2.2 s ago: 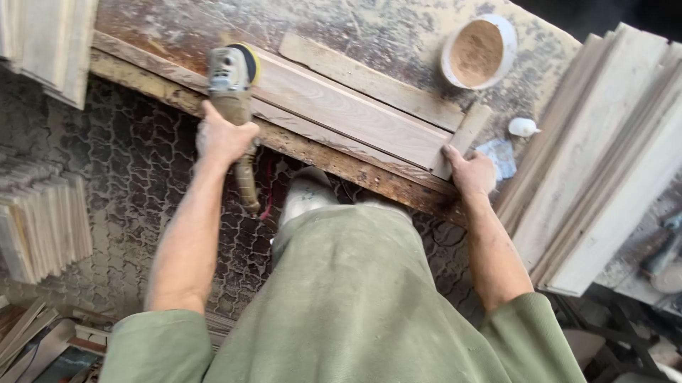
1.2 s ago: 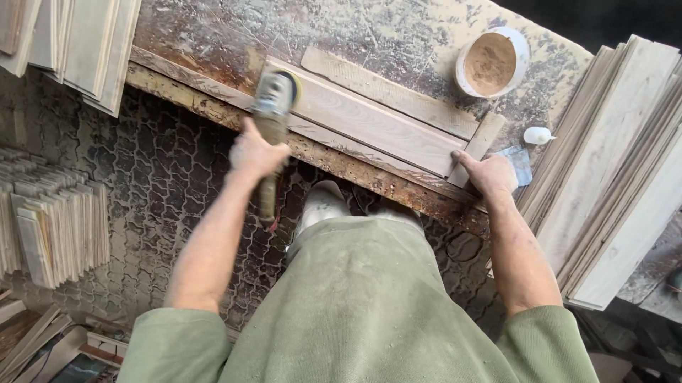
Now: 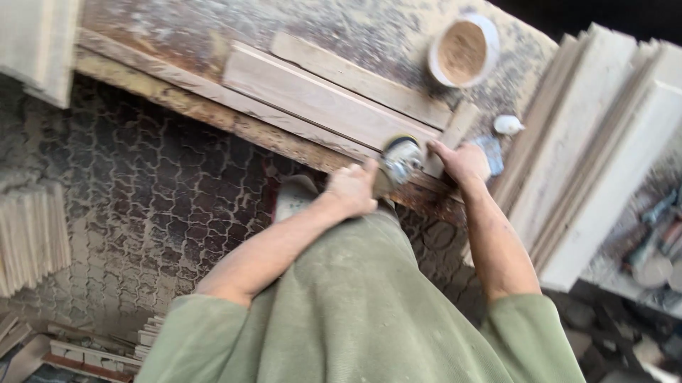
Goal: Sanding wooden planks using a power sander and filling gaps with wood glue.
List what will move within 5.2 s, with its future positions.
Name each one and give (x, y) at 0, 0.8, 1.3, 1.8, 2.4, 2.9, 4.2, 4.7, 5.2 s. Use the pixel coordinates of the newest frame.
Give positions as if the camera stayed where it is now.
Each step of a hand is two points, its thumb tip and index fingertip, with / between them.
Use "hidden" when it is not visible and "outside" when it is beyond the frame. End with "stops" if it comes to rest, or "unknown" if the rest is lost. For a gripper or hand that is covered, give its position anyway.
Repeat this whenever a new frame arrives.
power sander with yellow disc: (388, 173) (217, 127) (242, 134) (294, 142) (300, 138) (136, 136) (256, 238) (225, 213) (189, 183)
pale wooden plank: (328, 106) (328, 106) (328, 106) (328, 106) (328, 106) (295, 91) outside hidden hidden
wooden plank with cracks and knots: (570, 133) (570, 133) (570, 133) (570, 133) (570, 133) (570, 133) (570, 133) (570, 133) (545, 90)
left hand: (372, 201)/(366, 172) (228, 149)/(204, 130) (253, 159)/(225, 133) (298, 174)/(275, 148) (296, 170)/(279, 147) (159, 150)/(138, 137) (265, 242)/(275, 247) unknown
right hand: (427, 145)/(451, 162) (432, 144)/(454, 164) (434, 144)/(456, 163) (422, 138)/(444, 157) (419, 136)/(440, 157) (378, 117)/(395, 113) outside (271, 119)/(274, 102) (486, 157)/(545, 152)

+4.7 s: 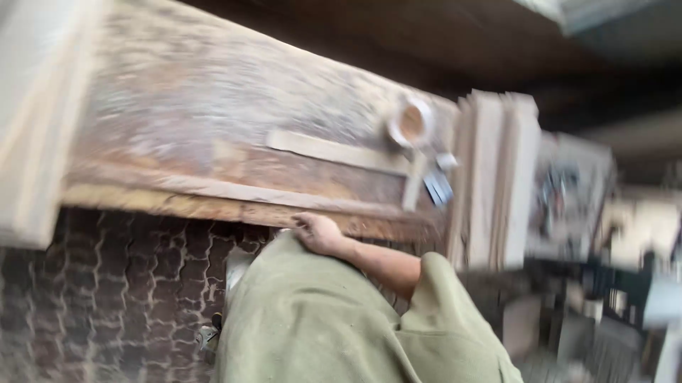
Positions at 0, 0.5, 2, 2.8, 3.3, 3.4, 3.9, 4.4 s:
power sander with yellow disc: (221, 338) (185, 313) (213, 318) (187, 254) (202, 202) (226, 198) (337, 211) (323, 202)
wooden plank with cracks and knots: (485, 176) (486, 185) (331, 194) (310, 179) (302, 188) stops
right hand: (295, 232)/(293, 218) (452, 233)/(486, 224) (351, 238)/(343, 197) (337, 214)/(338, 187) (376, 234)/(385, 213) (377, 234)/(387, 212) (380, 237)/(388, 219) (380, 233)/(397, 213)

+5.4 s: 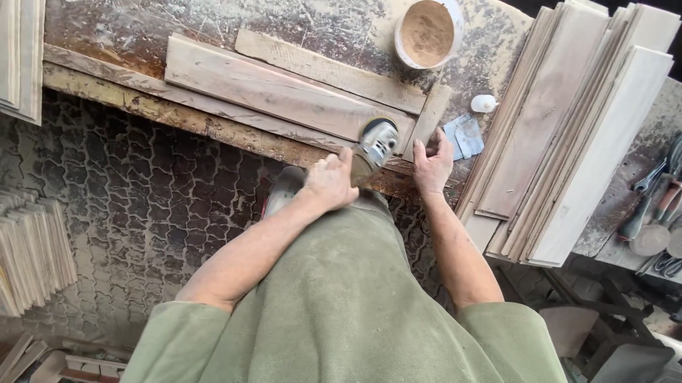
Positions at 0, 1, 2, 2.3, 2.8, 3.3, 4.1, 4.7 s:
power sander with yellow disc: (369, 155) (288, 143) (126, 125) (28, 135) (53, 134) (126, 82) (119, 148) (119, 148)
small white glue bottle: (484, 103) (484, 103) (484, 103) (484, 103) (484, 103) (484, 103) (419, 132) (315, 151)
left hand: (352, 189)/(342, 161) (288, 181)/(264, 153) (151, 144)/(123, 132) (64, 132)/(24, 134) (39, 141)/(66, 107) (147, 68)/(118, 69) (370, 181)/(355, 164) (329, 154)/(319, 161)
right hand: (415, 141)/(436, 127) (398, 126)/(438, 123) (349, 131)/(367, 115) (139, 211)/(148, 177) (173, 202)/(184, 166) (416, 153)/(427, 147) (405, 145)/(423, 123) (363, 146)/(368, 143)

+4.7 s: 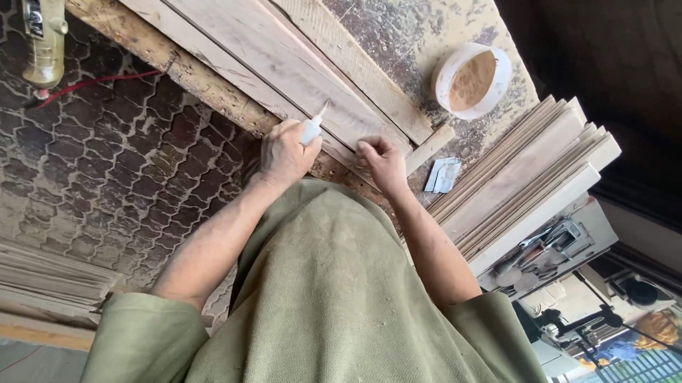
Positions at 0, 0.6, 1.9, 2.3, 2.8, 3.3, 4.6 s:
small white glue bottle: (310, 130) (307, 127) (180, 48) (157, 26) (190, 32) (173, 47) (287, 110)
folded blue sandpaper: (442, 176) (442, 176) (442, 176) (442, 176) (442, 176) (442, 176) (460, 168)
left hand: (319, 136)/(304, 138) (316, 134)/(303, 136) (197, 60)/(188, 68) (175, 40)/(167, 40) (204, 43)/(200, 48) (185, 54)/(178, 72) (296, 121)/(286, 115)
right hand: (360, 145)/(362, 142) (362, 141)/(366, 149) (343, 122)/(358, 118) (342, 120)/(357, 116) (349, 119)/(359, 118) (462, 84)/(461, 79) (443, 180)/(461, 163)

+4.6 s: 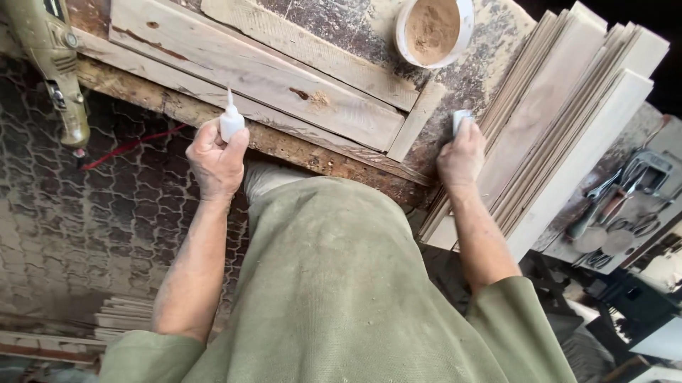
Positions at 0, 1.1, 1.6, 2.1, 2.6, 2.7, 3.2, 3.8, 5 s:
small white glue bottle: (231, 122) outside outside hidden hidden hidden outside outside (52, 95)
folded blue sandpaper: (462, 122) (283, 106) (125, 71) (120, 79) (115, 87) (135, 90) (219, 102) (175, 100) (266, 125)
left hand: (248, 131)/(236, 128) (79, 33)/(77, 41) (92, 31)/(84, 37) unknown
right hand: (452, 142)/(465, 117) (295, 133)/(296, 110) (147, 125)/(152, 82) (125, 113)/(136, 68) (139, 124)/(140, 79) (118, 120)/(110, 71) (220, 154)/(224, 102) (186, 144)/(175, 95) (262, 159)/(257, 118)

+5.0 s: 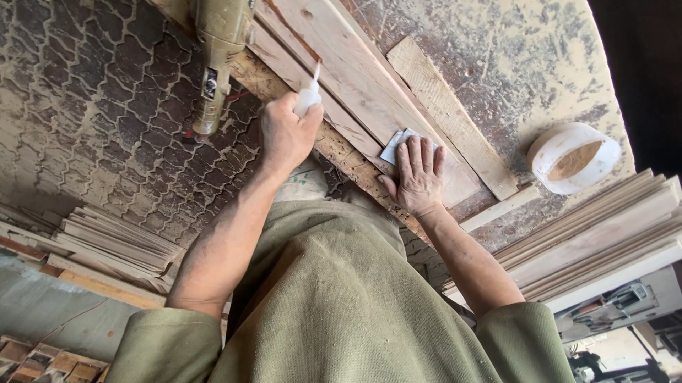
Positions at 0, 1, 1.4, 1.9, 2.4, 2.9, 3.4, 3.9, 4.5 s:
power sander with yellow disc: (222, 45) (222, 45) (222, 45) (222, 45) (222, 45) (222, 45) (222, 45) outside (173, 104)
small white glue bottle: (309, 99) (410, 135) (495, 221) (537, 297) (513, 283) (555, 336) (558, 287) (573, 303) (573, 303)
folded blue sandpaper: (399, 147) (387, 131) (418, 158) (448, 218) (464, 225) (532, 210) stops
left hand: (314, 112)/(308, 119) (345, 139)/(334, 141) (362, 168)/(355, 158) (436, 222)/(428, 219) (421, 206)/(410, 211) (455, 252)/(454, 253) (347, 124)/(328, 104) (291, 23)/outside (248, 154)/(199, 136)
right hand: (379, 177)/(400, 142) (360, 164)/(397, 126) (401, 191)/(439, 167) (457, 246)/(482, 236) (490, 251)/(497, 242) (465, 260)/(477, 243) (507, 249)/(534, 258) (356, 198)/(365, 173) (274, 214)/(279, 188)

